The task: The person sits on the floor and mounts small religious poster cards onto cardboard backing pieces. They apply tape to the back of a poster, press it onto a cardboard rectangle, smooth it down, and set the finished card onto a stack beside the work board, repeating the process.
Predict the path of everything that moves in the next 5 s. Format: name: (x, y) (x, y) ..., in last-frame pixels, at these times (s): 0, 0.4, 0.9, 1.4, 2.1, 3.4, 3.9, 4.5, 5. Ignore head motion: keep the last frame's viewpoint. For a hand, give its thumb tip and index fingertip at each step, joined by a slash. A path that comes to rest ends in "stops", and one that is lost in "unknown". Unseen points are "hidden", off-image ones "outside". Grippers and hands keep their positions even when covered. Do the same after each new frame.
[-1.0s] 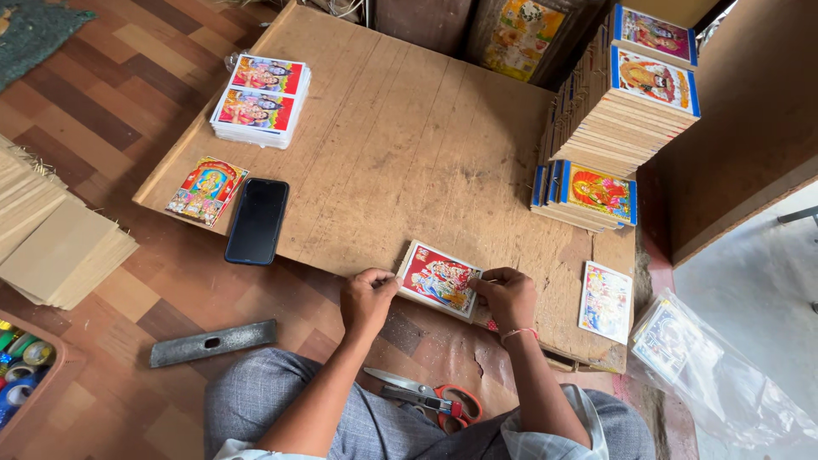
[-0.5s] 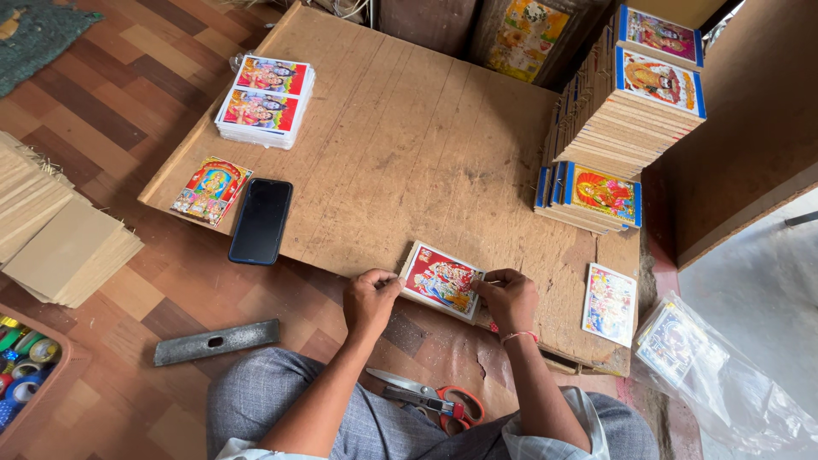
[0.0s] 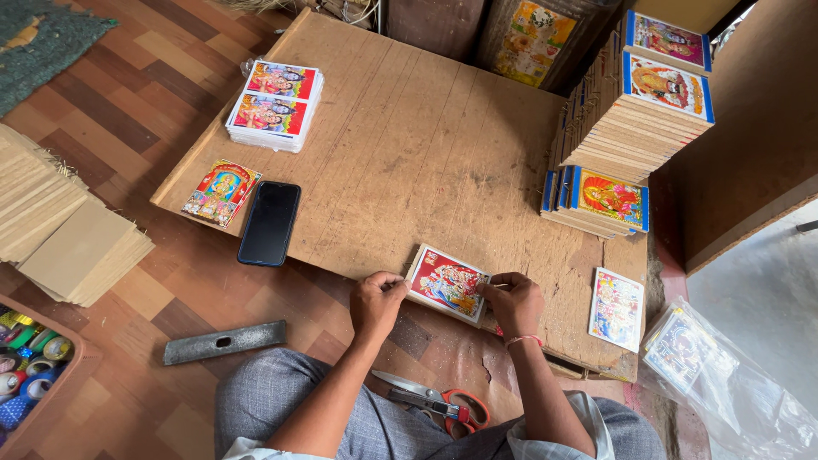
red deity poster card with cardboard backing: (449, 282) (448, 283) (447, 282) (434, 286) (442, 295) (442, 298) (444, 298) (440, 290) (439, 285)
small blue tape roll: hidden hidden hidden (411, 335) (442, 359) (437, 368) (442, 371) hidden hidden
left hand: (407, 282)/(401, 283) (408, 282)/(402, 283) (405, 278)/(399, 280) (418, 304)/(417, 318) (447, 373)/(445, 319) (443, 378)/(435, 322) (447, 385)/(445, 324) (423, 360)/(424, 304) (423, 352)/(425, 300)
right hand: (480, 286)/(491, 283) (480, 287)/(489, 281) (469, 324)/(482, 283) (432, 342)/(472, 303) (468, 356)/(458, 349) (462, 358)/(457, 360) (458, 363)/(451, 364) (477, 333)/(482, 303) (470, 329)/(475, 301)

